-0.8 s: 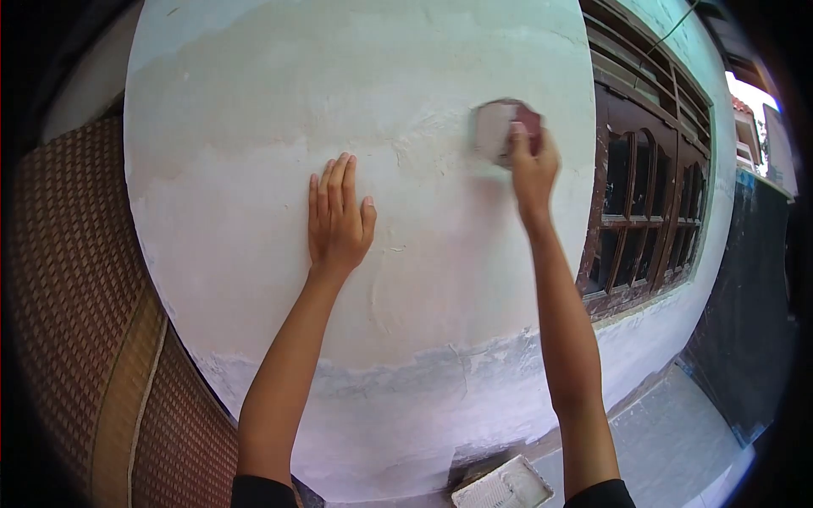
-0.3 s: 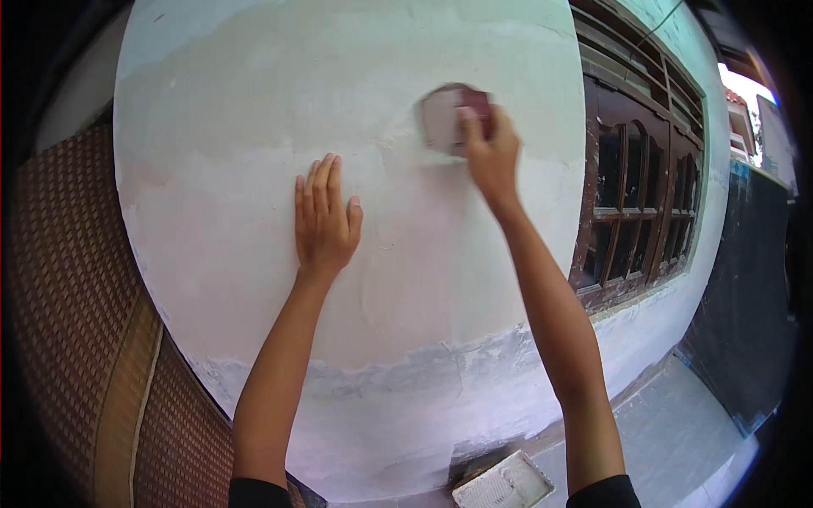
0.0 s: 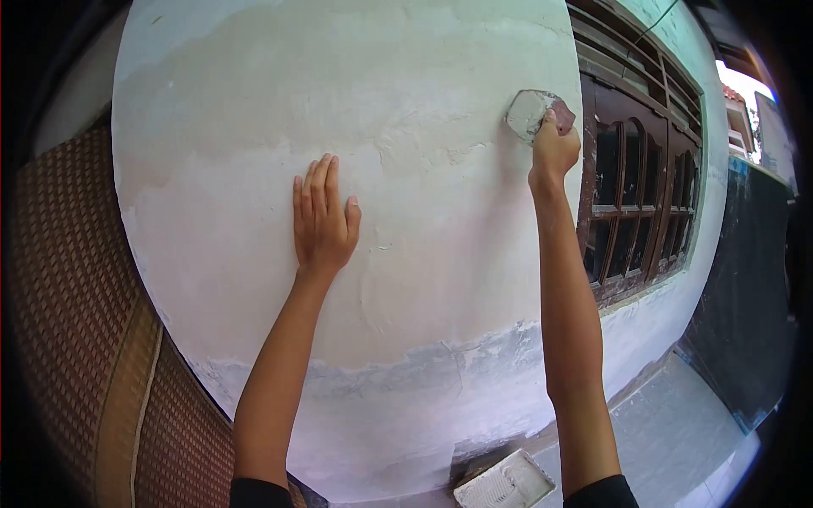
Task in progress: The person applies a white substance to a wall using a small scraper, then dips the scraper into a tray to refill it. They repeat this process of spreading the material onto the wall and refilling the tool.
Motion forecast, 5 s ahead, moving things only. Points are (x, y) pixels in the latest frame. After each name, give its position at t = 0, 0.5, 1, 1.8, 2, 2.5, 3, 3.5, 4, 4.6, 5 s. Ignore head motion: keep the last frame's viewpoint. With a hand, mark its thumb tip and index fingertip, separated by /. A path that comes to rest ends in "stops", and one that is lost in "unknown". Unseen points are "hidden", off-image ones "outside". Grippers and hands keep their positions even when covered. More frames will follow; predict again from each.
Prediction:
small maroon plaster scraper: (539, 117) (546, 142) (523, 142) (483, 141) (530, 139) (550, 139) (542, 120) (497, 135) (461, 152) (564, 224) (555, 332)
right hand: (540, 108)/(536, 111) (546, 135)/(542, 136) (532, 137)/(529, 135) (499, 136)/(504, 133) (535, 135)/(531, 137) (549, 130)/(548, 133) (550, 115)/(553, 118) (512, 132)/(514, 129) (480, 145)/(483, 139) (576, 221)/(570, 218) (563, 331)/(560, 323)

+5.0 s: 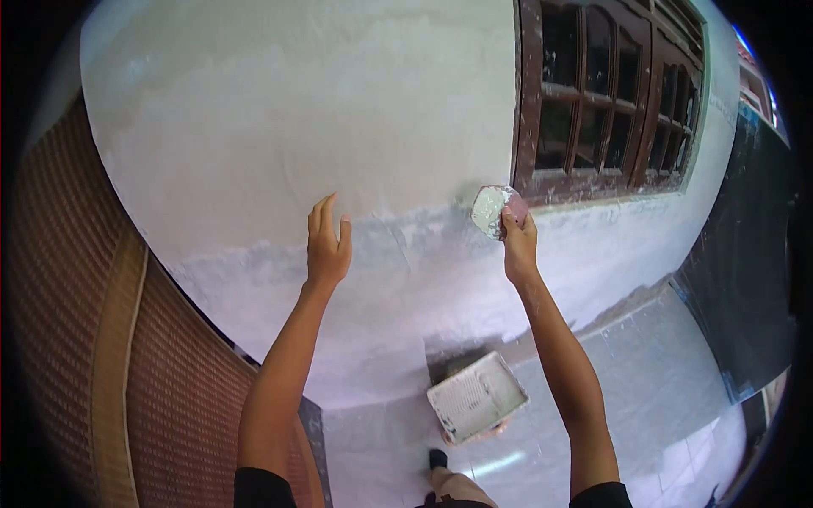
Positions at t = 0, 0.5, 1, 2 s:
small maroon plaster scraper: (498, 211) (500, 346) (500, 387) (489, 388)
left hand: (345, 217)/(336, 194) (393, 350)/(391, 339) (426, 415)/(424, 409) (445, 429)/(440, 423)
right hand: (505, 209)/(505, 203) (503, 341)/(504, 338) (502, 385)/(506, 382) (491, 389)/(492, 387)

